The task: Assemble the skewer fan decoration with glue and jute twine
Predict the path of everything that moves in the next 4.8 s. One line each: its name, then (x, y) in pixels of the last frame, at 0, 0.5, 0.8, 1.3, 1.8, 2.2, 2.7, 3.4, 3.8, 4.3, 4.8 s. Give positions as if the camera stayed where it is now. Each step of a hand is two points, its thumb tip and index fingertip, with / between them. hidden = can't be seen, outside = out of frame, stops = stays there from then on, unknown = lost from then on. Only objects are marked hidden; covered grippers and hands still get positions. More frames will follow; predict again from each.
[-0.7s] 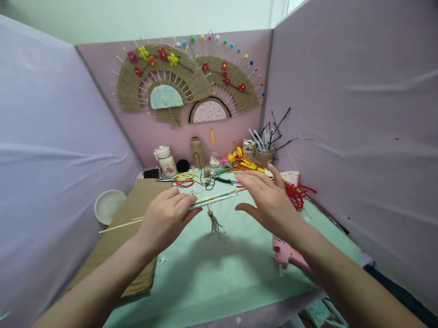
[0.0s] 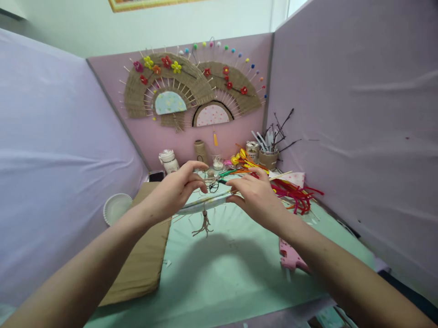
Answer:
semicircular skewer fan with jute tassel: (205, 200) (219, 197) (220, 198) (223, 199) (223, 199) (225, 198) (227, 197) (226, 196) (226, 197) (226, 196) (214, 185)
left hand: (201, 180)/(208, 171) (224, 185)/(225, 189) (224, 190)/(227, 193) (227, 195)/(232, 198) (223, 193)/(226, 196) (223, 194)/(228, 196) (226, 199)/(229, 193) (226, 198)/(225, 198) (226, 199)/(225, 199) (227, 198)/(225, 198) (220, 175)/(222, 171)
right hand: (227, 195)/(227, 187) (231, 192)/(232, 186) (231, 191)/(232, 187) (232, 191)/(231, 188) (232, 193)/(234, 190) (231, 194)/(233, 190) (232, 194)/(234, 190) (237, 194)/(237, 188) (236, 192)/(235, 198) (237, 196)/(236, 194) (229, 168)/(228, 171)

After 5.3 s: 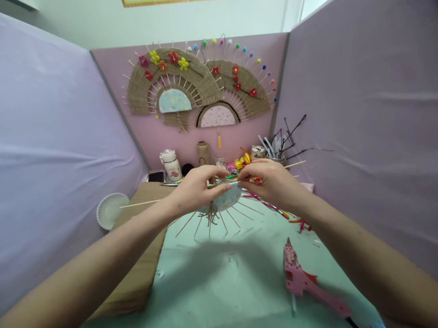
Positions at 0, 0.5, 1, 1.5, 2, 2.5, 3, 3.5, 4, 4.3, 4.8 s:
semicircular skewer fan with jute tassel: (218, 197) (219, 195) (220, 196) (221, 198) (222, 198) (225, 199) (225, 201) (226, 202) (228, 203) (228, 206) (233, 213)
left hand: (229, 184)/(231, 177) (218, 176)/(224, 178) (219, 182)/(224, 184) (216, 189)/(225, 188) (218, 194)/(225, 191) (223, 196)/(230, 192) (222, 197)/(230, 194) (223, 199)/(230, 194) (223, 200)/(228, 192) (222, 204)/(225, 202) (226, 214)/(228, 213)
right hand: (239, 182)/(239, 184) (242, 182)/(243, 184) (244, 182)/(246, 185) (244, 184)/(247, 186) (246, 185)/(248, 189) (247, 192)/(241, 190) (248, 190)/(238, 178) (249, 191)/(236, 176) (255, 195)/(245, 182) (260, 197)/(251, 183) (252, 210)/(244, 198)

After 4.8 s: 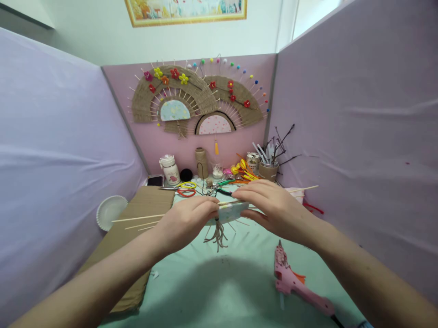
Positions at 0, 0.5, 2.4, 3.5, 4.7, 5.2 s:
semicircular skewer fan with jute tassel: (222, 211) (217, 214) (214, 212) (226, 221) (232, 228) (231, 228)
left hand: (216, 212)/(218, 211) (209, 203)/(217, 197) unknown
right hand: (240, 209)/(232, 197) (241, 205)/(233, 198) (243, 214)/(232, 211) (248, 221)/(237, 218) (251, 228)/(240, 228) (253, 232)/(245, 224)

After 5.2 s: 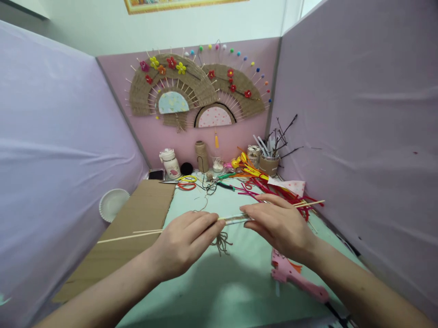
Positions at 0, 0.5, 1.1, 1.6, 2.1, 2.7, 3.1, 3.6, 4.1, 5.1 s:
semicircular skewer fan with jute tassel: (227, 220) (226, 222) (226, 226) (226, 225) (211, 226) (181, 228) (177, 232) stops
left hand: (212, 237)/(224, 224) (212, 239)/(225, 225) (208, 245)/(225, 230) (208, 242)/(223, 235) (218, 292)/(222, 280) (177, 237)/(165, 214) (169, 234)/(165, 219) (174, 237)/(166, 220) (174, 238)/(166, 221) (170, 234)/(166, 222)
right hand: (248, 224)/(240, 216) (249, 223)/(244, 219) (260, 229)/(247, 227) (248, 229)/(242, 222) (243, 224)/(238, 220) (211, 230)/(206, 226) (203, 241)/(199, 232) (207, 239)/(207, 231) (206, 241)/(207, 228) (206, 250)/(196, 238)

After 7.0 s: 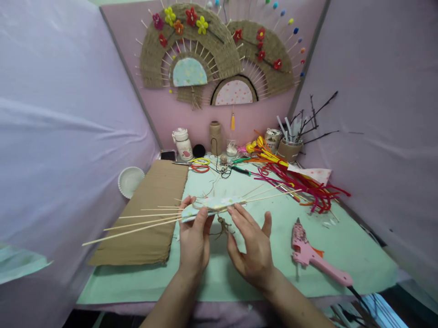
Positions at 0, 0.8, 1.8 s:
semicircular skewer fan with jute tassel: (214, 207) (221, 211) (232, 194)
left hand: (203, 205)/(192, 198) (215, 212)/(199, 197) (214, 191)/(230, 184)
right hand: (234, 234)/(232, 218) (243, 213)/(235, 208) (251, 185)/(244, 189)

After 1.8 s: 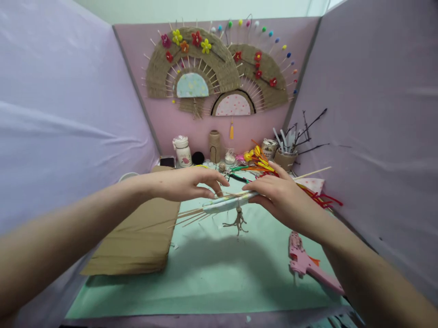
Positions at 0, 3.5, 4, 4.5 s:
pink hot glue gun: (306, 263) (314, 283) (315, 285) hidden
semicircular skewer fan with jute tassel: (233, 201) (266, 235) stops
left hand: (217, 198)/(232, 191) (237, 240)/(231, 241) stops
right hand: (251, 193)/(244, 196) (310, 311)/(279, 274) (322, 308)/(285, 264) unknown

